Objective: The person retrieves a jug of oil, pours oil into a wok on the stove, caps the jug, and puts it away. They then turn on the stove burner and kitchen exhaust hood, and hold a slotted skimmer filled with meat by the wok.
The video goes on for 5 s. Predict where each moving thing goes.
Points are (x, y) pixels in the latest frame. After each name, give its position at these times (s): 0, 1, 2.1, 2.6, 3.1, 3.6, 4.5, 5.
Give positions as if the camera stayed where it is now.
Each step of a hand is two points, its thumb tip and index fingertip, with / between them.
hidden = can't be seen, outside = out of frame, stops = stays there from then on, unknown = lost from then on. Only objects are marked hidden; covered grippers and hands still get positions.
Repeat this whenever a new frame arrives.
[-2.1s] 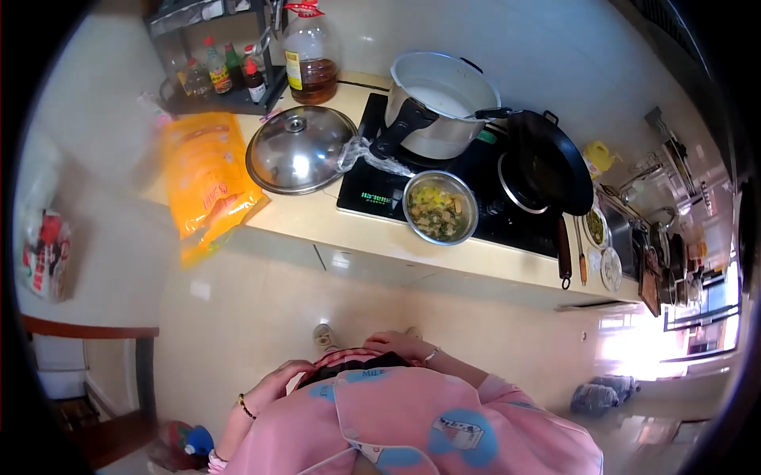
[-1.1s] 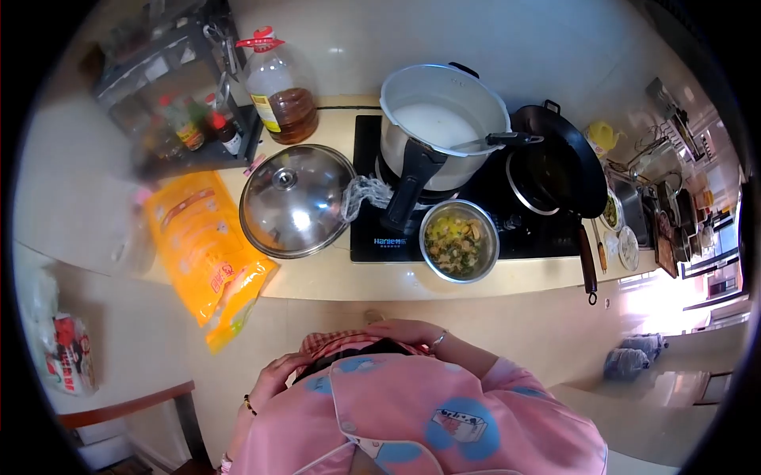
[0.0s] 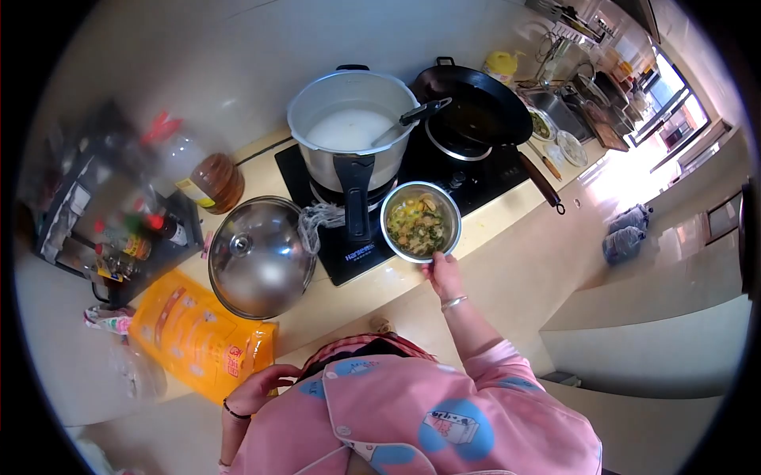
left hand: (292, 399)/(299, 374) (293, 388)/(301, 367) (289, 378)/(295, 367) (281, 385)/(288, 371) (333, 388)/(344, 381) (478, 367)/(472, 363) (590, 297)/(583, 298) (646, 279)/(642, 282)
right hand: (435, 251)/(428, 252) (435, 258)/(426, 266) (366, 328)/(359, 327) (369, 347)/(361, 345) (407, 383)/(400, 379) (519, 383)/(506, 379) (598, 318)/(589, 316) (620, 272)/(612, 271)

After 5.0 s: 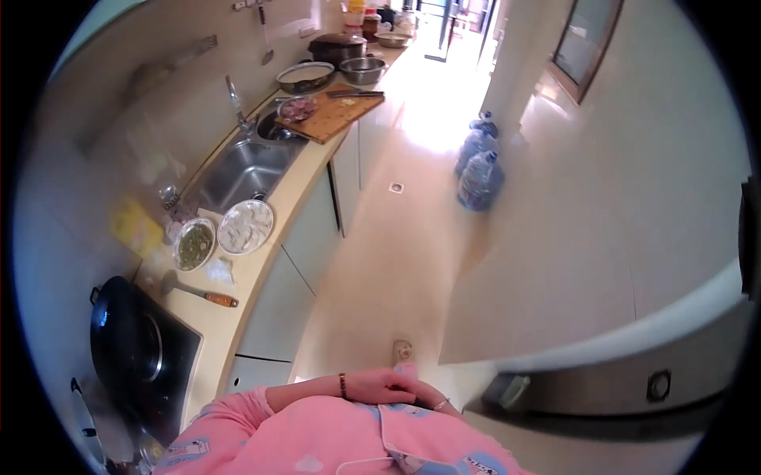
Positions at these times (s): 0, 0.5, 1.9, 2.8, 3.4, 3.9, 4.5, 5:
left hand: (412, 399)/(414, 398) (414, 231)/(413, 228) (350, 113)/(339, 113) (353, 134)/(349, 130) (361, 139)/(356, 135) (395, 177)/(376, 183) (386, 181)/(376, 186) (398, 178)/(381, 180)
right hand: (378, 382)/(371, 379) (410, 270)/(405, 275) (340, 105)/(335, 111) (333, 108)/(329, 112) stops

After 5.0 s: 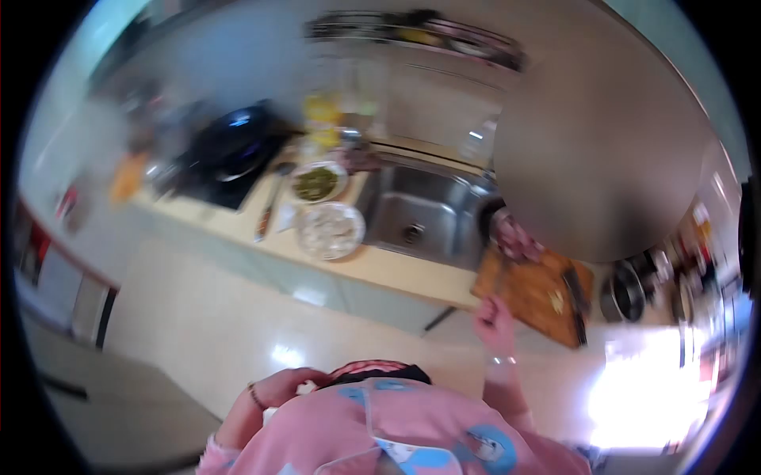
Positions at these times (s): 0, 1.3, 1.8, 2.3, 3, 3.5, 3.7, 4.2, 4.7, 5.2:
slotted metal skimmer with raw meat: (516, 235) (525, 234) (525, 235) (525, 236) (523, 236) (519, 235) (513, 238) (506, 254) (398, 209) (347, 191)

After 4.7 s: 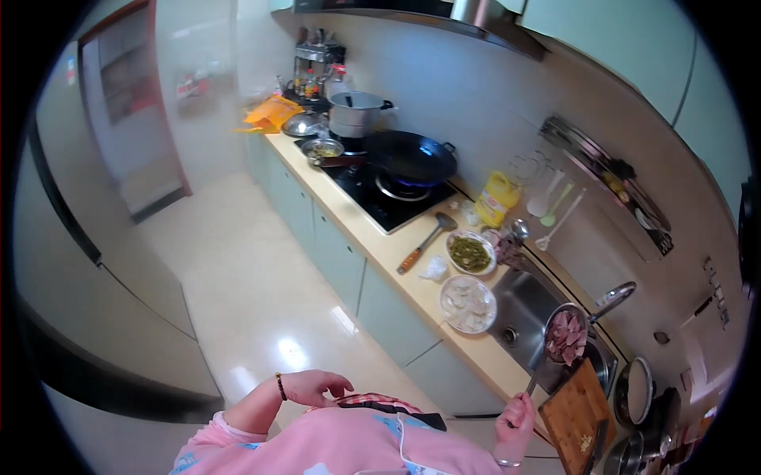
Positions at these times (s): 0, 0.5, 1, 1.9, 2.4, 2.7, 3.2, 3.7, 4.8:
slotted metal skimmer with raw meat: (566, 335) (533, 297) (514, 252) (422, 242) (430, 277) (433, 274) (433, 264) (434, 255) (428, 291)
left hand: (341, 413)/(352, 392) (283, 341)/(285, 325) (297, 228)/(296, 220) (333, 155)/(335, 167) (344, 165)/(338, 167) (337, 161)/(332, 160) (339, 167)/(337, 166) (342, 164)/(339, 165) (348, 162)/(346, 164)
right hand: (527, 395)/(523, 397) (509, 323)/(510, 333) (478, 279)/(479, 288) (371, 277)/(361, 282) (373, 307)/(364, 306) (376, 305)/(368, 303) unknown

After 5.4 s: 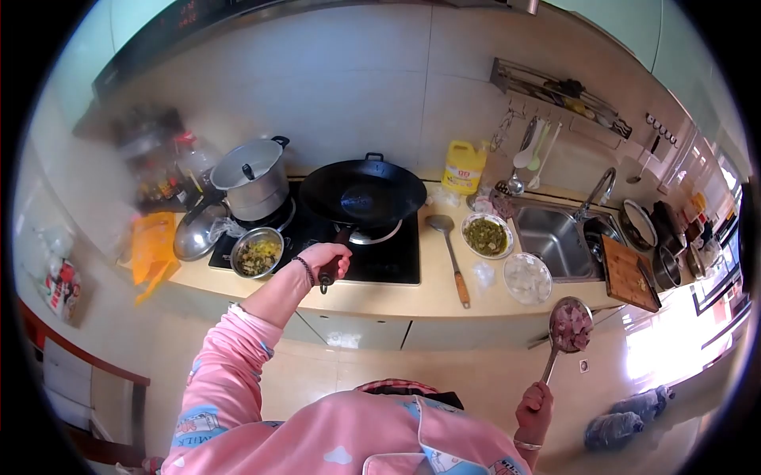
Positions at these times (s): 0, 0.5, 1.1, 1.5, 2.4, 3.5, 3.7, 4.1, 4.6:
slotted metal skimmer with raw meat: (570, 324) (565, 314) (549, 302) (551, 306) (558, 301) (542, 283) (536, 281) (529, 272) (514, 256)
left hand: (351, 254)/(343, 256) (348, 278)/(344, 282) (350, 271)/(344, 274) (351, 271)/(345, 274) (359, 274)/(355, 277) (346, 285)/(344, 292) (338, 284)/(341, 295) (309, 300)/(332, 313) (303, 336)/(319, 347)
right hand: (544, 382)/(543, 388) (543, 376)/(544, 383) (536, 367)/(537, 375) (534, 371)/(534, 378) (535, 371)/(532, 377) (526, 361)/(524, 367) (523, 360)/(521, 365) (519, 355)/(518, 360) (511, 345)/(515, 354)

